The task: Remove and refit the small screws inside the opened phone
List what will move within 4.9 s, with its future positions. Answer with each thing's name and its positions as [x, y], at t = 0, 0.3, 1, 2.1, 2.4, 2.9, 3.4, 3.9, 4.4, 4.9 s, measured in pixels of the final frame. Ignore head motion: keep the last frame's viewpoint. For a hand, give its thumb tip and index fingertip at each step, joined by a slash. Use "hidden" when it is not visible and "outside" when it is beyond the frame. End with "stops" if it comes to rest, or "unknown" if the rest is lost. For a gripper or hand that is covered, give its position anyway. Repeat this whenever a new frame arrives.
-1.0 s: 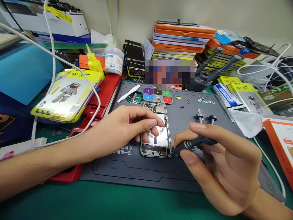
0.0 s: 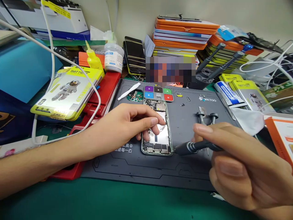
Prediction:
dark grey precision screwdriver: [196, 147] [195, 145] [193, 142] [196, 141] [195, 145] [199, 143] [200, 145] [198, 146] [238, 129] [216, 123]
left hand: [161, 120]/[164, 127] [161, 120]/[165, 127] [162, 123]/[164, 130] [162, 124]/[165, 129] [161, 123]/[164, 130] [163, 125]/[166, 131] [169, 137]/[170, 138] [164, 130]/[168, 135] [165, 136]/[169, 137] [168, 140]/[176, 142]
right hand: [198, 147]/[195, 122] [194, 155]/[198, 123] [180, 144]/[185, 114] [185, 144]/[185, 113] [187, 155]/[185, 119] [203, 148]/[197, 117] [199, 147]/[191, 126] [186, 147]/[181, 126] unknown

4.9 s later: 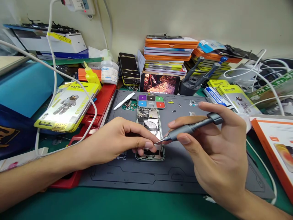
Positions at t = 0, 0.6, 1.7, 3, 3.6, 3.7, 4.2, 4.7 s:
dark grey precision screwdriver: [190, 128] [187, 126] [188, 124] [182, 125] [167, 150] [161, 148] [153, 146] [146, 147]
left hand: [157, 145]/[163, 147] [152, 142]/[162, 147] [151, 140]/[161, 140] [155, 144]/[168, 150] [142, 124]/[153, 125] [140, 122]/[152, 124] stops
right hand: [180, 131]/[198, 104] [181, 127]/[197, 104] [184, 124]/[199, 107] [182, 119]/[189, 103] [154, 154]/[152, 132] [150, 151]/[153, 124] [146, 154]/[145, 129] [161, 159]/[144, 125]

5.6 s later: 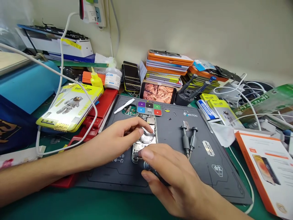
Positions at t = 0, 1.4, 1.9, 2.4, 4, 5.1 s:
dark grey precision screwdriver: [151, 168] hidden hidden hidden hidden [145, 163]
left hand: [146, 129]/[153, 133] [154, 136]/[143, 144] [153, 135]/[131, 147] [152, 131]/[127, 148] [150, 130]/[132, 146] [144, 116]/[137, 127]
right hand: [151, 169]/[137, 155] [138, 198]/[127, 169] unknown

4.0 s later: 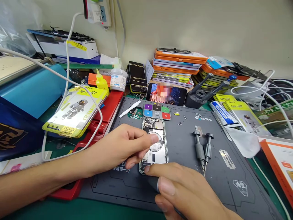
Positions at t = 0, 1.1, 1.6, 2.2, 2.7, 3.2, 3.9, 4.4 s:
dark grey precision screwdriver: hidden [156, 182] [155, 182] [155, 183] [155, 183] [159, 184] [165, 185] [168, 184]
left hand: [159, 139]/[140, 158] [153, 123]/[145, 134] [160, 132]/[148, 143] [162, 140]/[146, 150] [162, 136]/[160, 144] [152, 123]/[146, 139] [151, 125]/[141, 141] [151, 128]/[141, 145]

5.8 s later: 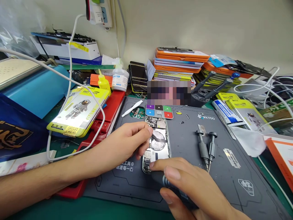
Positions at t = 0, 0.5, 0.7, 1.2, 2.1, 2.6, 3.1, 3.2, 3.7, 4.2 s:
dark grey precision screwdriver: [169, 184] [170, 184] [169, 184] [168, 184] [168, 184] [167, 185] [173, 180] [171, 185] [210, 152] [200, 146]
left hand: [155, 131]/[144, 147] [153, 129]/[144, 149] [154, 129]/[144, 149] [154, 130]/[144, 150] [158, 133]/[147, 148] [160, 134]/[148, 149] [163, 136]/[151, 143] [164, 140]/[153, 145] [165, 143]/[160, 158] [167, 143]/[160, 159]
right hand: [173, 183]/[156, 171] [172, 184]/[157, 174] [175, 184]/[158, 174] [172, 185]/[155, 172] [172, 188]/[158, 162] [172, 187]/[156, 164] [167, 181]/[159, 160] [171, 182]/[159, 170] [204, 157]/[232, 129] [196, 152]/[213, 130]

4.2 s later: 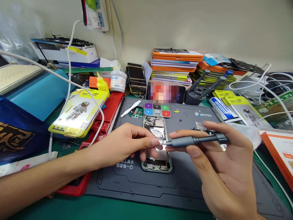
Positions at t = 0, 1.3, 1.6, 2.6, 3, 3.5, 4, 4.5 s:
dark grey precision screwdriver: [195, 141] [186, 131] [185, 131] [184, 132] stops
left hand: [164, 140]/[159, 155] [162, 144]/[165, 147] [162, 145]/[164, 148] [162, 146]/[165, 150] [162, 146]/[165, 150] stops
right hand: [192, 146]/[206, 125] [189, 129]/[191, 115] [188, 129]/[190, 115] [187, 128]/[187, 114] [186, 128]/[187, 114] [185, 127]/[186, 113] stops

